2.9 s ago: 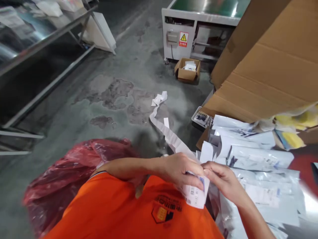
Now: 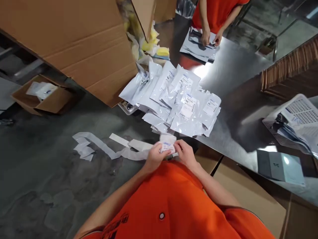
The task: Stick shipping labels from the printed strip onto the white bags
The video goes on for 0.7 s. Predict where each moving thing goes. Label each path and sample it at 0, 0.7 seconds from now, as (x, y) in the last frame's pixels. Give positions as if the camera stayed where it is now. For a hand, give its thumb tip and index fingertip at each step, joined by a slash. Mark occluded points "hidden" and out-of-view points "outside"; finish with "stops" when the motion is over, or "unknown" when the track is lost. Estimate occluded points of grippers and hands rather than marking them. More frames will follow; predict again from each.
printed shipping label strip: (168, 143) (198, 142)
left hand: (167, 149)/(163, 153) (190, 138)/(188, 135)
right hand: (175, 144)/(173, 148) (216, 142)/(214, 144)

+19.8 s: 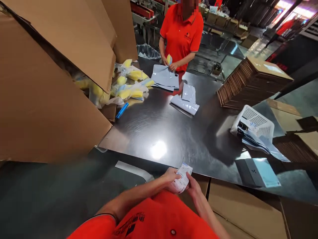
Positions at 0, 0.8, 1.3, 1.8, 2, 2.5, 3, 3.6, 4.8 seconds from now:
printed shipping label strip: (181, 179) (175, 145) (181, 141) (178, 142) (184, 149) (176, 147) (183, 145) (179, 153) (166, 142)
white mailer bag: (184, 105) (184, 105) (184, 105) (170, 119) (170, 119) (168, 128) (156, 128) stops
left hand: (181, 178)/(181, 179) (173, 148)/(172, 147) (179, 136)/(177, 140) (178, 140)/(174, 142) (183, 148)/(179, 149) (175, 144)/(174, 148) (185, 147)/(181, 150) (182, 150)/(180, 152) (165, 137)/(165, 136)
right hand: (184, 172)/(183, 172) (183, 130)/(180, 130) (186, 114)/(183, 117) (175, 126)/(176, 120) (168, 123)/(167, 116) (161, 125)/(162, 120) (181, 132)/(181, 135) (168, 124)/(166, 117) unknown

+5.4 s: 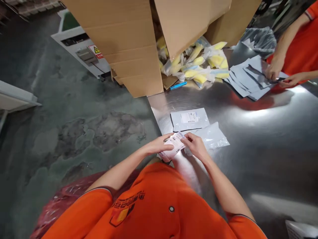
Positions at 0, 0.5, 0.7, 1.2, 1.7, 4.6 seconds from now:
printed shipping label strip: (172, 147) (180, 154) (178, 149) (166, 136) (83, 92) (190, 145)
left hand: (174, 147)/(177, 141) (179, 154)/(173, 152) (170, 150)/(167, 151) (164, 137)/(161, 140) (75, 98)/(86, 96) (193, 141)/(183, 144)
right hand: (181, 139)/(183, 141) (192, 148)/(191, 151) (212, 138)/(213, 140) (202, 136)/(213, 129) (190, 130)/(197, 121) (246, 128)/(247, 123)

